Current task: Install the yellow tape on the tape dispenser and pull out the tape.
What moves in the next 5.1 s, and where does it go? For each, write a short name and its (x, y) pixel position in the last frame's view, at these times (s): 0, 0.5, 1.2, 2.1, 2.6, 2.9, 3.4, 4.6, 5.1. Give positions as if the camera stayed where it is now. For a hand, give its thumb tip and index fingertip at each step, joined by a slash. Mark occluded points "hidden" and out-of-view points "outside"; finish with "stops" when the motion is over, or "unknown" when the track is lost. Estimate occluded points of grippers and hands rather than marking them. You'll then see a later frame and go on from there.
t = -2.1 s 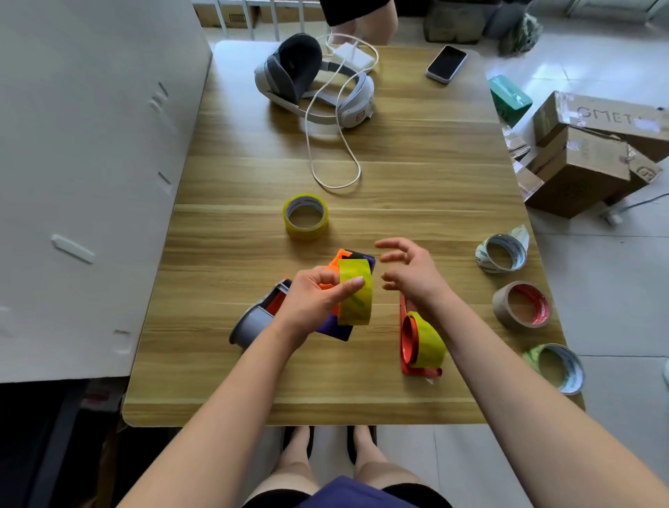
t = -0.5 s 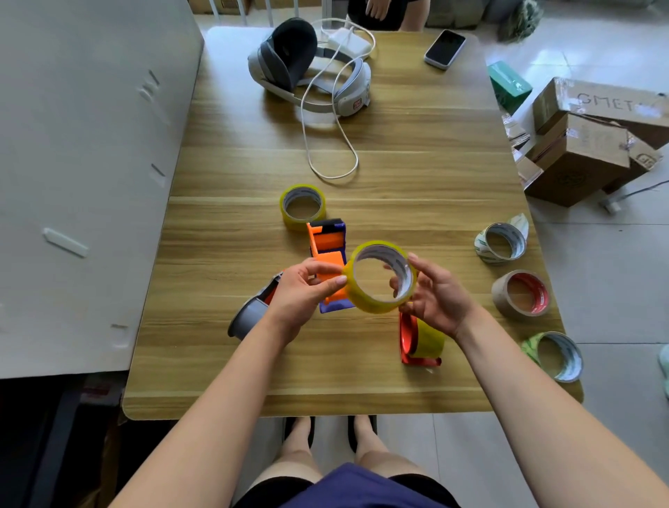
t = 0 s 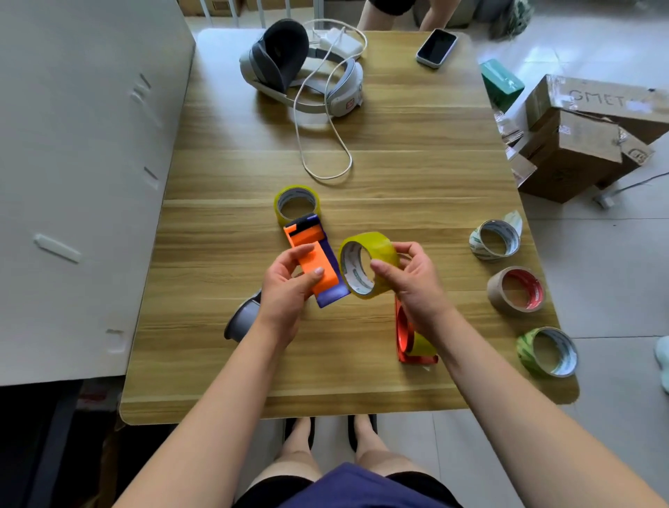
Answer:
yellow tape roll: (369, 264) (344, 278) (355, 295) (353, 304) (351, 305) (347, 299) (349, 306) (356, 302) (357, 311)
orange and blue tape dispenser: (316, 262) (329, 266) (349, 263) (344, 274) (344, 273) (338, 268) (342, 274) (348, 269) (349, 282)
left hand: (323, 271)/(316, 247) (325, 262)/(320, 253) (365, 318)/(337, 260) (363, 322)/(334, 269) (362, 321)/(336, 267) (357, 312)/(328, 260) (359, 320)/(333, 265) (361, 317)/(339, 262) (367, 306)/(340, 271)
right hand: (370, 265)/(385, 247) (344, 276)/(351, 263) (351, 268)/(348, 258) (359, 276)/(359, 278) (358, 275)/(358, 276) (349, 276)/(348, 272) (361, 280)/(359, 283) (371, 261)/(370, 261) (369, 264)/(367, 256)

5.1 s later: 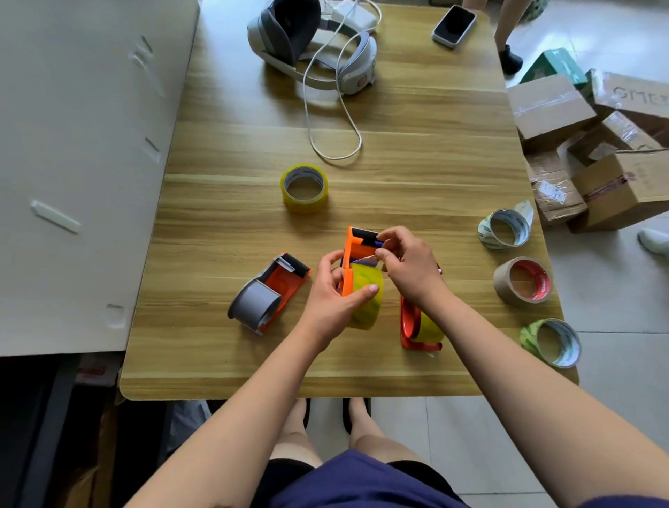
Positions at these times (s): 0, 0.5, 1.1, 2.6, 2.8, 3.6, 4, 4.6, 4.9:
yellow tape roll: (365, 294) (366, 294) (363, 304) (350, 287) (345, 286) (297, 262) (287, 271) (263, 272) (264, 259)
orange and blue tape dispenser: (359, 265) (360, 262) (353, 320) (354, 262) (355, 264) (321, 241) (312, 248) (293, 260) (302, 241)
left hand: (376, 290)/(349, 253) (379, 291)/(349, 250) (379, 287)/(370, 282) (368, 294)/(348, 243) (362, 279)/(330, 238) (299, 273)/(309, 212) (283, 281)/(304, 219) (265, 247)/(289, 208) (259, 245)/(280, 185)
right hand: (379, 248)/(377, 239) (368, 270)/(366, 263) (380, 254)/(378, 260) (397, 182)/(396, 193) (404, 168)/(402, 179) (410, 123)/(411, 131) (429, 122)/(431, 129) (447, 157)/(448, 157) (435, 191)/(437, 193)

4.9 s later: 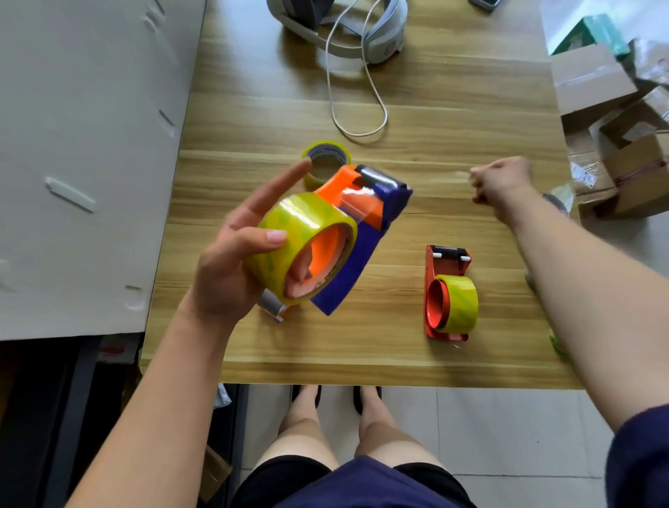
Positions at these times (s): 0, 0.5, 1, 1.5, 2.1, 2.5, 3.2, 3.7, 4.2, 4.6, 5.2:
yellow tape roll: (303, 247) (377, 208) (391, 286) (392, 287) (393, 296) stops
orange and blue tape dispenser: (345, 228) (389, 194) (386, 270) (389, 271) (377, 290) stops
grey and orange tape dispenser: (274, 306) (274, 306) (274, 306) (274, 306) (303, 283) (255, 254) (177, 221) (317, 93) (388, 232) (363, 267) (324, 334)
yellow tape roll: (327, 162) (327, 162) (327, 162) (327, 162) (327, 162) (327, 162) (303, 195) (361, 182) (365, 234) (368, 261) (356, 259)
left hand: (297, 231)/(314, 164) (383, 200)/(377, 162) (400, 290)/(390, 256) (408, 289)/(374, 251) (293, 291)/(288, 291) (262, 229)/(275, 230) (251, 238)/(251, 219) (345, 193)/(331, 171) (374, 253)/(350, 218) (374, 288)/(354, 239) (343, 266)/(324, 232)
right hand: (470, 172)/(473, 175) (365, 314)/(368, 322) unknown

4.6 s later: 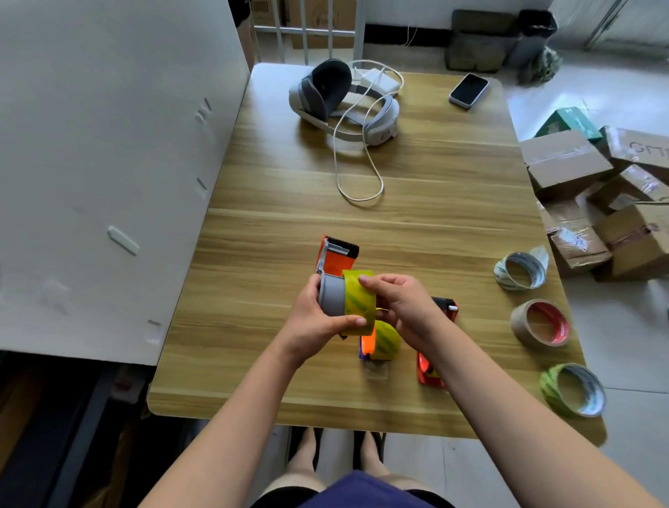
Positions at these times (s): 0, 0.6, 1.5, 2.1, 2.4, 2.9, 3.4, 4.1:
grey and orange tape dispenser: (334, 281) (313, 291) (347, 301) (321, 289) (326, 281) (347, 298) (358, 321) (372, 332)
yellow tape roll: (360, 302) (349, 299) (361, 342) (398, 285) (375, 286) (372, 296) (361, 319) (352, 322)
left hand: (363, 325)/(348, 282) (335, 301)/(323, 276) (351, 347)/(356, 295) (330, 282)/(335, 272) (323, 264)/(334, 253) (334, 272)/(357, 270) (368, 297)/(377, 294) (357, 314)/(373, 303)
right hand: (355, 279)/(359, 290) (355, 341)/(354, 325) (375, 332)/(356, 300) (413, 263)/(410, 280) (382, 268)/(371, 276) (354, 280)/(364, 277) (369, 300)/(361, 282) (379, 308)/(370, 288)

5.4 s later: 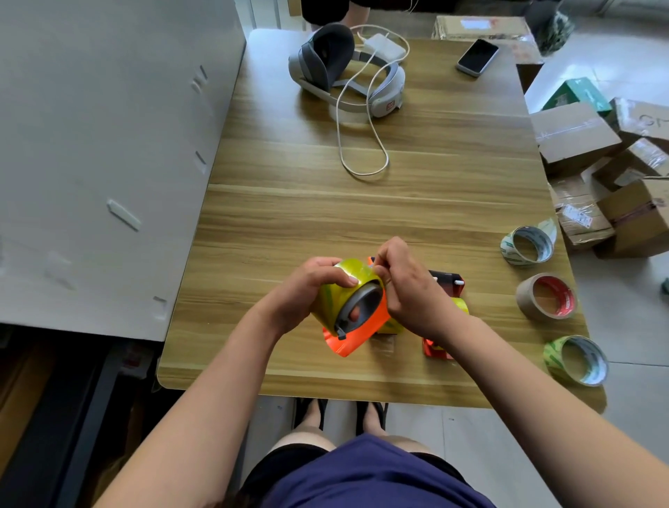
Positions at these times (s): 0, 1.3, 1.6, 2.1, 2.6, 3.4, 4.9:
grey and orange tape dispenser: (358, 311) (369, 296) (381, 275) (392, 264) (401, 261) (400, 249) (358, 200)
yellow tape roll: (348, 297) (362, 296) (377, 297) (380, 292) (395, 293) (399, 287) (320, 222)
left hand: (358, 286)/(367, 282) (391, 270)/(393, 282) (392, 287)/(400, 287) (395, 276)/(395, 280) (415, 288)/(408, 274) (420, 280)/(413, 276) (322, 171)/(336, 227)
right hand: (380, 268)/(378, 268) (382, 248)/(374, 254) (397, 238)/(394, 245) (433, 218)/(428, 227) (443, 202)/(438, 209) (439, 157)/(444, 161) (458, 193)/(459, 191)

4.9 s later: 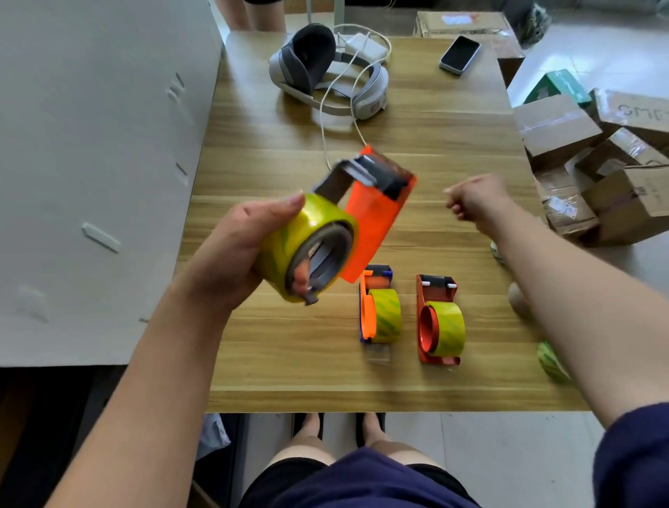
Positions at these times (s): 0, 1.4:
grey and orange tape dispenser: (345, 222) (316, 300)
yellow tape roll: (306, 247) (315, 313)
left hand: (306, 194)/(324, 251) (302, 287)/(319, 302)
right hand: (447, 198)/(448, 196) (324, 460)/(315, 483)

